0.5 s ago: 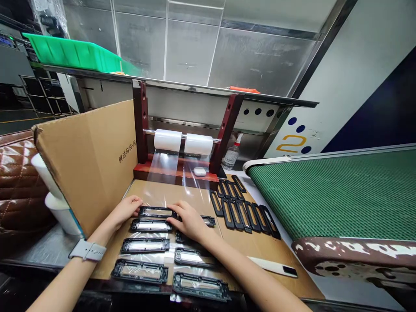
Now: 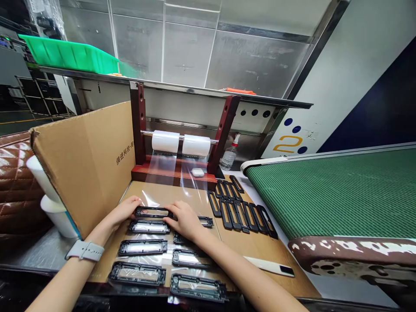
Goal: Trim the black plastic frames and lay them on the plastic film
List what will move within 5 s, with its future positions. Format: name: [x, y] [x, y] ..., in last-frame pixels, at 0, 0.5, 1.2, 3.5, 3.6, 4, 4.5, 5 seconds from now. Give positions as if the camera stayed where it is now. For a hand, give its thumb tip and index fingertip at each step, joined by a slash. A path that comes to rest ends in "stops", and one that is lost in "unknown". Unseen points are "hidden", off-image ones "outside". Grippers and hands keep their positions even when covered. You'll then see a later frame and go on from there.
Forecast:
white utility knife: [265, 265] [265, 265] [265, 265] [222, 269] [214, 272] [205, 266] [254, 274] [197, 243]
left hand: [145, 198]/[144, 204] [166, 206]/[168, 207] [184, 201]/[186, 204] unknown
right hand: [163, 220]/[164, 208] [200, 221]/[198, 213] [204, 226]/[203, 217] [235, 281]/[221, 270] [223, 281]/[211, 271] [213, 277]/[201, 268] [269, 279]/[253, 276] [203, 251]/[195, 244]

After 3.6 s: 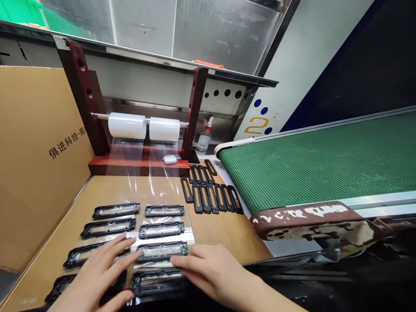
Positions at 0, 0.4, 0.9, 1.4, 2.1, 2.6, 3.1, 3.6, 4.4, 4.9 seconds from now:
white utility knife: [174, 263] [167, 260] [215, 257] [161, 236] [220, 231] [160, 220] [197, 216] [137, 247] [136, 250] [108, 233]
right hand: [185, 268]/[174, 260] [176, 265]/[165, 258] [228, 255]/[215, 254] [168, 240]/[162, 234] [229, 230]/[219, 229] [169, 220]/[163, 215] [208, 216]/[200, 215] [154, 251]/[144, 244] [150, 251]/[138, 249] [122, 236]/[112, 231]

